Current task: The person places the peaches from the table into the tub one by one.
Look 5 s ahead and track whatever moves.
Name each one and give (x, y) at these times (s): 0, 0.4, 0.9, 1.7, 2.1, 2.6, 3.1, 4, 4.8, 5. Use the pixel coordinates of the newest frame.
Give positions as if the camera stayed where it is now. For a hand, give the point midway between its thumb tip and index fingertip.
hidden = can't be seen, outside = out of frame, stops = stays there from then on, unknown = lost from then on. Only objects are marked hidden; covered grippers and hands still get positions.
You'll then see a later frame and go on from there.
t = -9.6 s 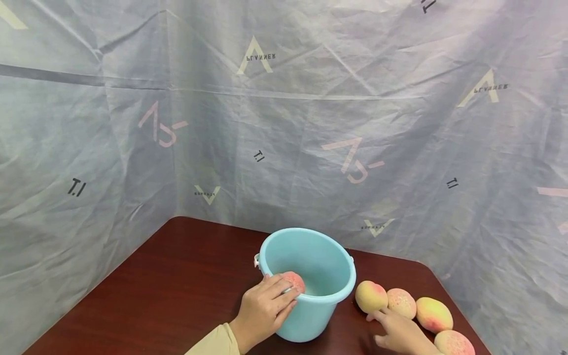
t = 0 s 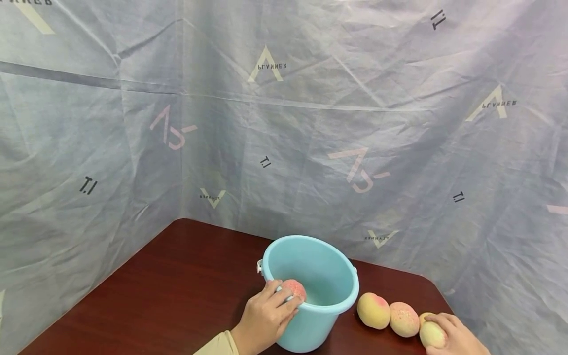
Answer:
pink and pale yellow speckled peach: (438, 335) (428, 327) (429, 330) (434, 324) (429, 319) (415, 310) (408, 305) (397, 297) (388, 287) (384, 285)
right hand: (428, 333) (418, 329) (419, 333) (423, 327) (421, 321) (408, 313) (403, 307) (391, 300) (381, 291) (377, 288)

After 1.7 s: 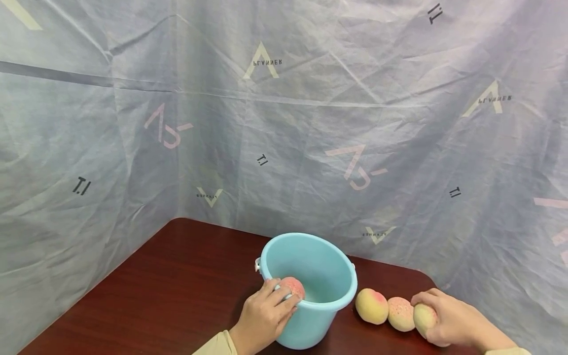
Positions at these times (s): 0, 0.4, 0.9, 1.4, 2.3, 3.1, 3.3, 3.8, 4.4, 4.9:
pink and pale yellow speckled peach: (431, 319) (427, 314) (413, 306) (406, 301) (396, 294) (386, 284) (383, 281) (369, 274) (357, 268) (350, 266)
right hand: (421, 322) (418, 317) (406, 309) (401, 303) (389, 297) (379, 287) (375, 284) (363, 276) (351, 271) (345, 269)

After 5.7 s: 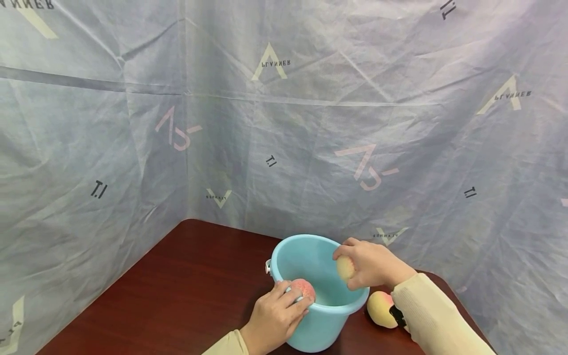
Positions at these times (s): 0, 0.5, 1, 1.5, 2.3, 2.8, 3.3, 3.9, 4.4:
pink and pale yellow speckled peach: (351, 267) (344, 268) (331, 268) (327, 273) (322, 263) (323, 266) (323, 268) (293, 281) hidden
right hand: (345, 271) (339, 271) (326, 271) (317, 279) (312, 271) (313, 272) (314, 273) (321, 271) (344, 271)

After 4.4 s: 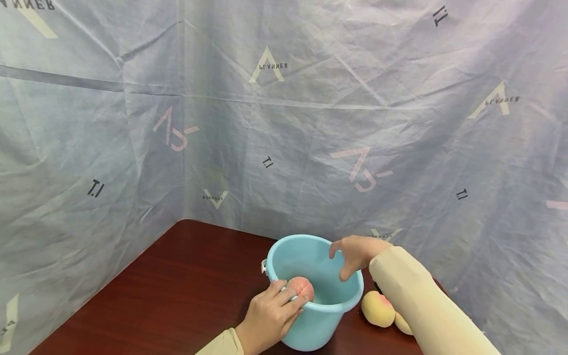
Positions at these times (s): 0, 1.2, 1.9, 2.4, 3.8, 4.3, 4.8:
right hand: (339, 270) (372, 278) (377, 284) (371, 289) (354, 310) (357, 311) (370, 304)

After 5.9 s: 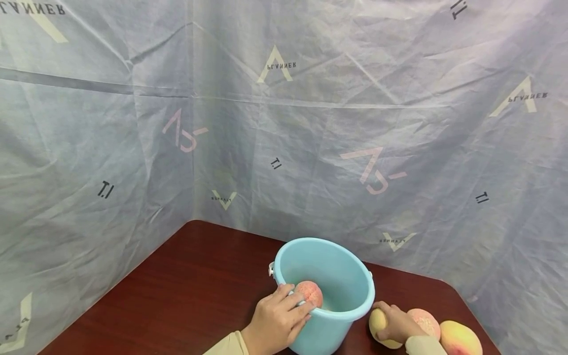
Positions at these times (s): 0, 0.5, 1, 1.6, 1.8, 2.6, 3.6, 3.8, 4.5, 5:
yellow peach with a red tip: (386, 327) (385, 330) (386, 332) (410, 326) (411, 317) (401, 298) (385, 281) (376, 280) (350, 275) (342, 271)
left hand: (313, 309) (315, 302) stops
right hand: (376, 324) (375, 328) (378, 328) (401, 323) (404, 316) (393, 298) (374, 281) (365, 281) (339, 278) (330, 274)

